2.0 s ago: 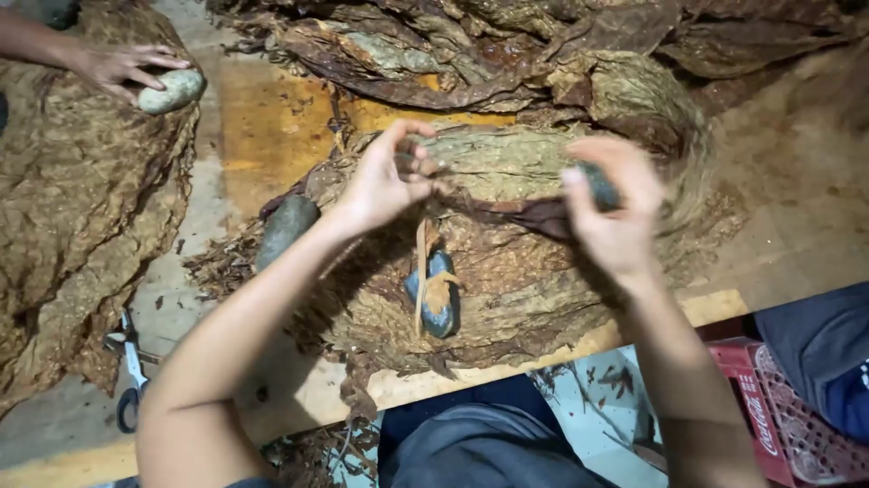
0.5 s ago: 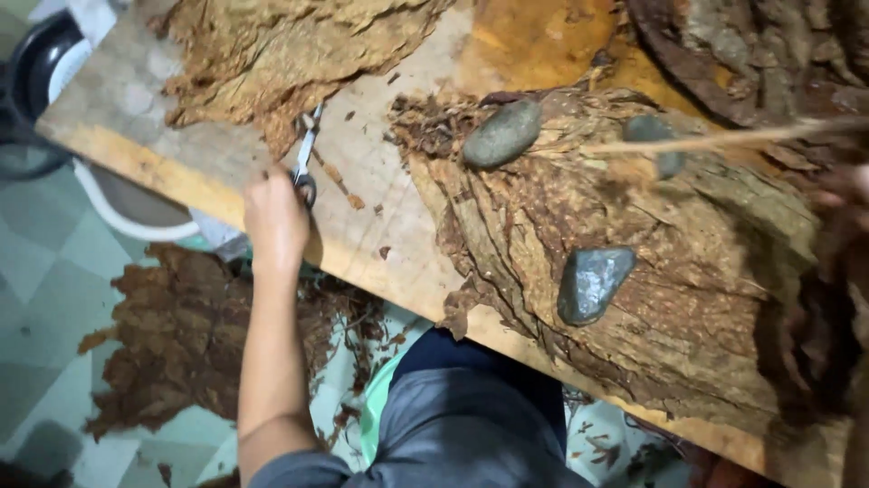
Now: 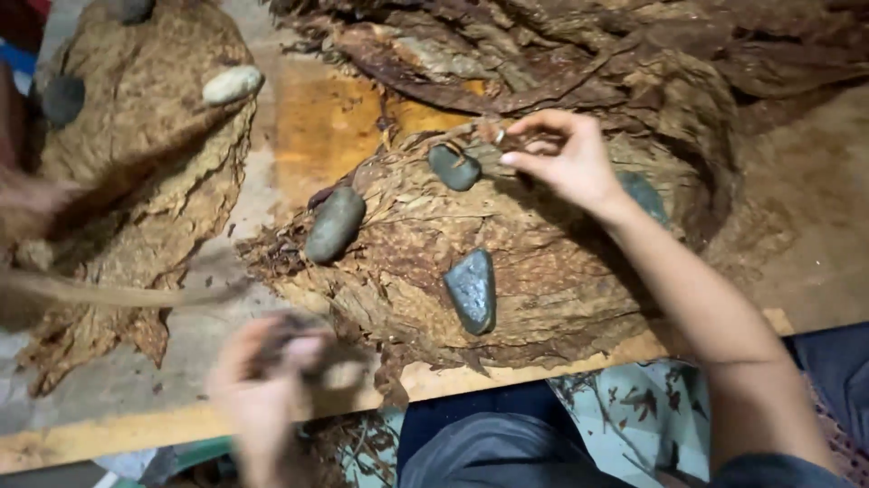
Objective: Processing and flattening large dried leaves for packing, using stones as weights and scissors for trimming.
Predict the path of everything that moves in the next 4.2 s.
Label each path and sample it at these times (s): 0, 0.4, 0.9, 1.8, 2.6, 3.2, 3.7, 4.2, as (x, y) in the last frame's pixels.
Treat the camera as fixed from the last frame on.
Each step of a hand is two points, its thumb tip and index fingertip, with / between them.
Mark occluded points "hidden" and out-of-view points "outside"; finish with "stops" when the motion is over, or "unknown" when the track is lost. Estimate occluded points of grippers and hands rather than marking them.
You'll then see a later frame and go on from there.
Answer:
black-handled scissors: (285, 346) (399, 219) (485, 278) (475, 232) (466, 230) (302, 183) (255, 172) (279, 157)
large dried tobacco leaf: (693, 190) (713, 207) (717, 217) (704, 226) (708, 224) (685, 238) (679, 245) (679, 245)
thin leaf stem piece: (455, 136) (458, 168) (483, 151) (480, 160) (514, 80) (349, 73) (136, 208) (169, 230)
left hand: (316, 343)/(290, 323) (374, 252)/(401, 208) (500, 315)/(492, 274) (492, 250)/(477, 214) (472, 260)/(460, 222) (312, 210)/(302, 187) (249, 202)/(237, 187) (261, 165)/(260, 159)
right hand: (505, 161)/(509, 135) (509, 180)/(503, 146) (502, 177)/(499, 150) (483, 209)/(478, 199) (487, 217)/(483, 219) (479, 239)/(470, 210) (535, 269)/(533, 225) (653, 268)/(668, 239)

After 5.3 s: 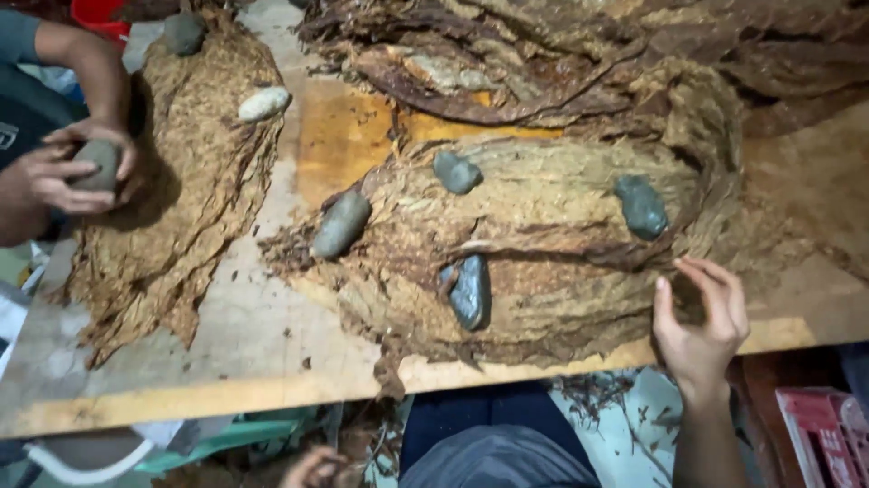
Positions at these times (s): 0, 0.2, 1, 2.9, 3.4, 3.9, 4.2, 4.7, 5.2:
black-handled scissors: hidden hidden (164, 471) hidden hidden (211, 323) stops
large dried tobacco leaf: (665, 247) (665, 247) (665, 247) (562, 86) (608, 253) (577, 239) (576, 220) (519, 218) (531, 215)
right hand: (667, 276)/(679, 263) (653, 278)/(661, 265) (659, 243)/(666, 229) (665, 146)/(644, 131) (798, 270)/(767, 260) (652, 273)/(618, 251) (462, 253)/(463, 241) (418, 295)/(419, 269) (372, 249)/(362, 188)

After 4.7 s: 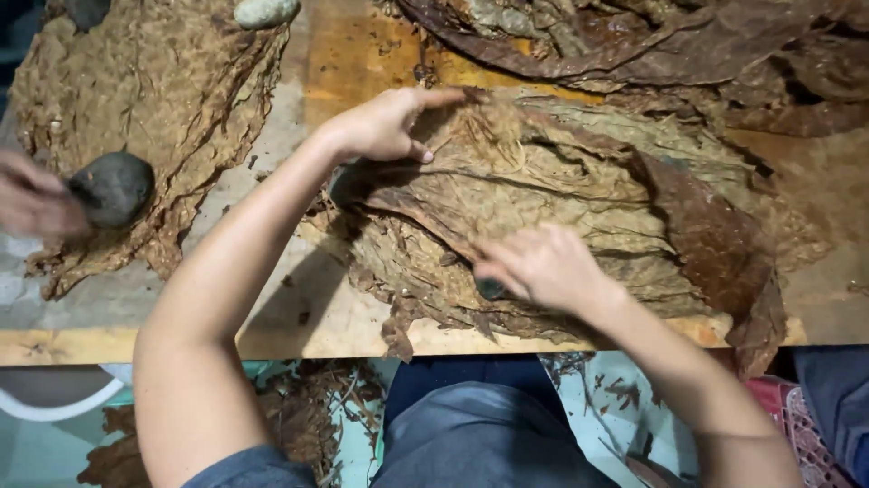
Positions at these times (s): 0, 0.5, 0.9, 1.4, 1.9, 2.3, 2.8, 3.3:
oblong grey stone: (348, 184) (348, 184) (348, 184) (348, 184) (348, 184) (350, 166) (265, 152) (351, 182)
large dried tobacco leaf: (570, 197) (578, 194) (579, 194) (585, 194) (576, 194) (577, 185) (571, 204) (564, 213)
left hand: (428, 160)/(461, 93) (412, 128)/(424, 124) (402, 154)/(401, 139) (389, 222)/(401, 205) (310, 192)/(320, 168) (369, 176)/(343, 160) (283, 179)/(239, 167) (377, 204)/(332, 160)
right hand: (472, 269)/(472, 240) (416, 210)/(411, 139) (410, 204)/(405, 133) (402, 189)/(400, 131) (409, 246)/(385, 127) (408, 212)/(430, 58) (375, 253)/(365, 147) (394, 223)/(393, 152)

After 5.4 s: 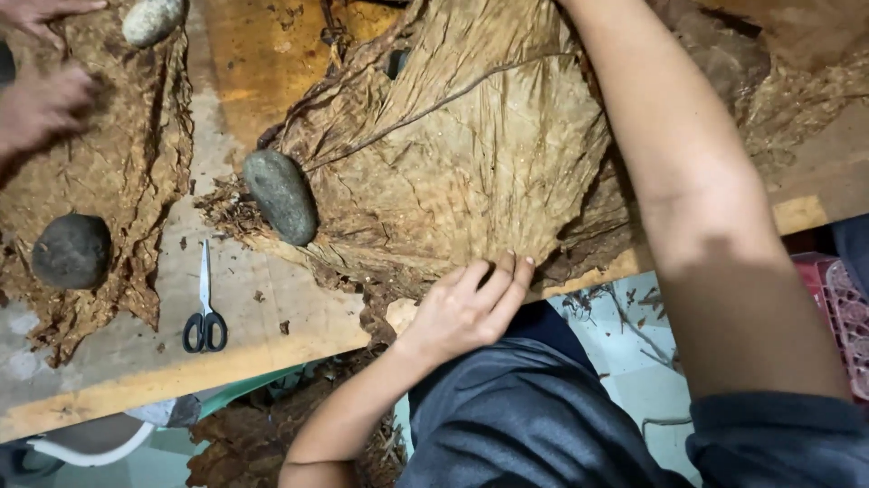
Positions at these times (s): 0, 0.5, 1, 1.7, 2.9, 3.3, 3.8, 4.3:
glossy blue-grey triangular stone: hidden hidden hidden (503, 293) (511, 261) stops
large dried tobacco leaf: (468, 129) (485, 165) (484, 161) (483, 164) (478, 170) (530, 142) (514, 155) (502, 159)
left hand: (513, 289)/(525, 263) (509, 257)/(521, 247) (415, 263)/(521, 226) (479, 264)/(533, 230) (485, 108)/(450, 52) outside (444, 30)/(429, 37) (498, 119)/(492, 114)

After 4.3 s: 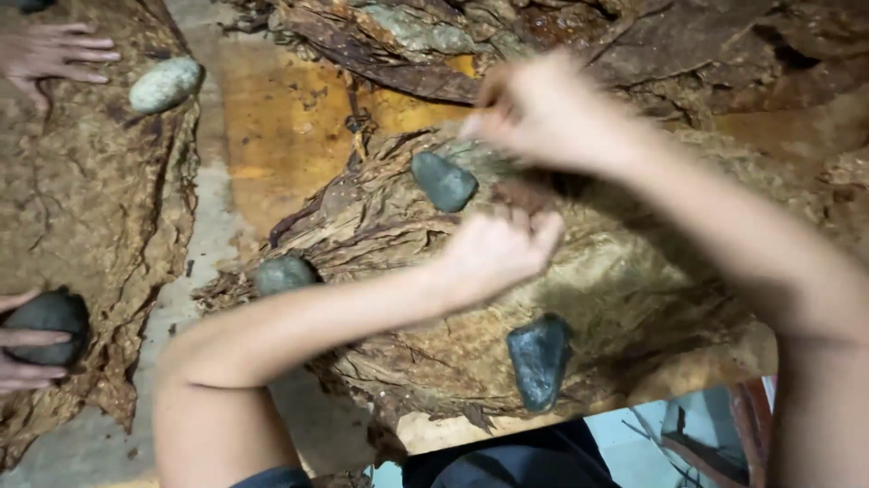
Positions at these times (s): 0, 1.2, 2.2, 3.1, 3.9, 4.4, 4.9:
small grey-green wedge stone: (444, 180) (454, 127) (446, 133) stops
elongated dark green stone: hidden hidden hidden (661, 222) (713, 142) (756, 171) (781, 199)
large dried tobacco leaf: (543, 264) (531, 245) (561, 259) (549, 260) (593, 241) (578, 239) (571, 240)
left hand: (541, 223)/(536, 219) (426, 97)/(427, 85) (631, 218)/(628, 170) (661, 244)/(684, 235) (739, 173)/(714, 118) (759, 213)/(792, 143) (790, 234)/(813, 195)
right hand: (454, 130)/(485, 128) (446, 150)/(464, 116) (754, 241)/(758, 259) (540, 303)/(530, 246) (795, 225)/(793, 228) (802, 261)/(840, 242) (798, 247)/(856, 199)

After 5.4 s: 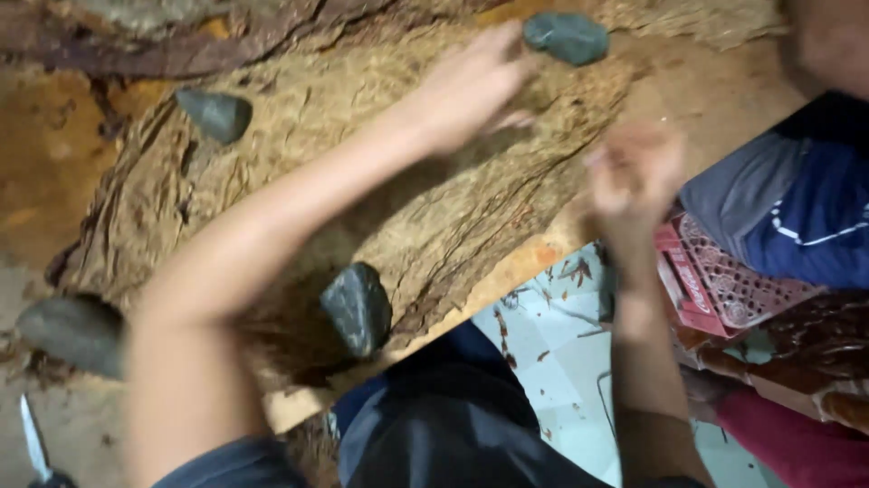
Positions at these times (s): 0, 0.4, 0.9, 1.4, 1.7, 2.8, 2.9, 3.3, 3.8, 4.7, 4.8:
glossy blue-grey triangular stone: (357, 308) (352, 292) (361, 340) (355, 347) (402, 296) (381, 307) (366, 334) (367, 324) stops
large dried tobacco leaf: (353, 183) (340, 179) (323, 204) (333, 191) (330, 189) (259, 216) (231, 233) (331, 199) (365, 183) stops
left hand: (534, 126)/(533, 80) (386, 316)/(314, 276) (377, 373)/(328, 306) (348, 401)/(327, 315) (362, 345)/(388, 292) (260, 394)/(270, 386) (148, 341)/(176, 343) (103, 142)/(108, 157) (106, 126)/(90, 165) (53, 2)/(70, 0) outside
right hand: (598, 156)/(602, 150) (431, 265)/(424, 254) (438, 277)/(431, 284) (472, 288)/(426, 310) (451, 325)/(437, 318) (383, 362)/(317, 374) (306, 393)/(266, 365) (196, 307)/(150, 261) (352, 40)/(364, 33) (324, 37)/(338, 34) (323, 39)/(339, 32)

